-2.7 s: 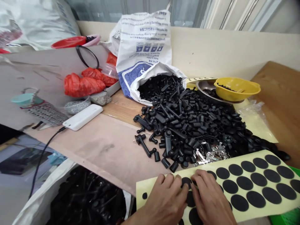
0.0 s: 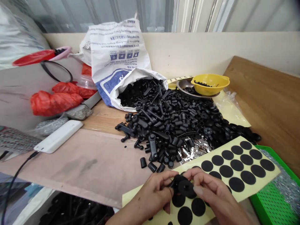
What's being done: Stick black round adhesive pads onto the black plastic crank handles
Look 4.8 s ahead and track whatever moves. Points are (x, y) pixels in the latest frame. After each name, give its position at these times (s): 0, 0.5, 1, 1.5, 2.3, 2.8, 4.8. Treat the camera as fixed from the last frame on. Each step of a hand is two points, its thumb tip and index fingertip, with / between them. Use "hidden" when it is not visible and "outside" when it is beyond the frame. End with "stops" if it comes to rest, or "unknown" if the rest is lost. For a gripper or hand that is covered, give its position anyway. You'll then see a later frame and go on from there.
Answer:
yellow sheet of black round pads: (205, 182) (205, 182) (205, 182) (205, 182) (205, 182) (208, 189) hidden
black plastic crank handle: (172, 186) (174, 188) (174, 188) (173, 189) (171, 193) hidden hidden
black round adhesive pad: (187, 189) (185, 188) (184, 189) (182, 190) (177, 194) hidden hidden
left hand: (180, 191)/(183, 181) (176, 196)/(185, 180) (175, 196)/(183, 180) (179, 190)/(181, 187) (181, 194)/(180, 188) (129, 221)/(141, 206) (120, 134)/(124, 126)
right hand: (193, 185)/(198, 194) (191, 185)/(196, 193) (190, 186)/(195, 194) (188, 187)/(192, 196) (181, 188)/(171, 183) (189, 199)/(182, 197) unknown

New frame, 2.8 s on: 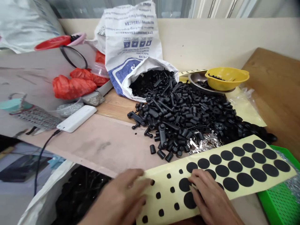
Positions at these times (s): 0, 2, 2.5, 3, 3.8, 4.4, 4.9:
yellow sheet of black round pads: (216, 178) hidden hidden (226, 164) stops
black plastic crank handle: (136, 118) (134, 113) (114, 118) (186, 153) (187, 163) stops
black round adhesive pad: hidden hidden hidden (204, 160) (197, 162) (195, 163) (192, 163)
left hand: (141, 195)/(151, 184) (131, 122)/(134, 114) (117, 123)/(117, 113) (193, 157)/(194, 153) (190, 157)/(200, 162) (194, 161)/(198, 164) (192, 160)/(191, 160)

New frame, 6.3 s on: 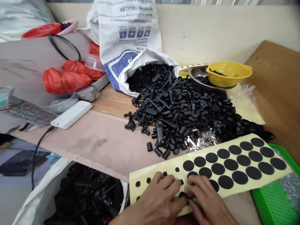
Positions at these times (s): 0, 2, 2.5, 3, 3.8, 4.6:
yellow sheet of black round pads: (211, 175) hidden (218, 164) stops
black plastic crank handle: (130, 121) (123, 131) (134, 140) (183, 165) stops
black round adhesive pad: (184, 199) hidden hidden (201, 168) (195, 168) (193, 169)
left hand: (181, 202)/(180, 201) (116, 130)/(128, 127) (131, 144)/(140, 134) (189, 169)/(185, 158) (185, 172)/(193, 163) (188, 168)/(193, 163)

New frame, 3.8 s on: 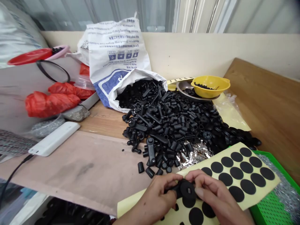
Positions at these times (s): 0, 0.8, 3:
left hand: (178, 195)/(187, 182) (181, 191)/(187, 183) (189, 217)/(186, 206)
right hand: (195, 188)/(201, 196) (191, 186)/(197, 195) (197, 205)/(193, 194)

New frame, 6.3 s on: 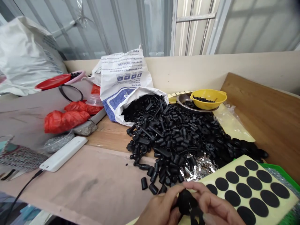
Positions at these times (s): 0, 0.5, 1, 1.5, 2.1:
black plastic crank handle: (183, 202) (181, 206) (180, 206) (179, 207) (178, 209)
left hand: (180, 207)/(186, 193) (188, 210)/(192, 203) (182, 211)/(188, 197) (181, 211)/(187, 199) (184, 210)/(187, 209)

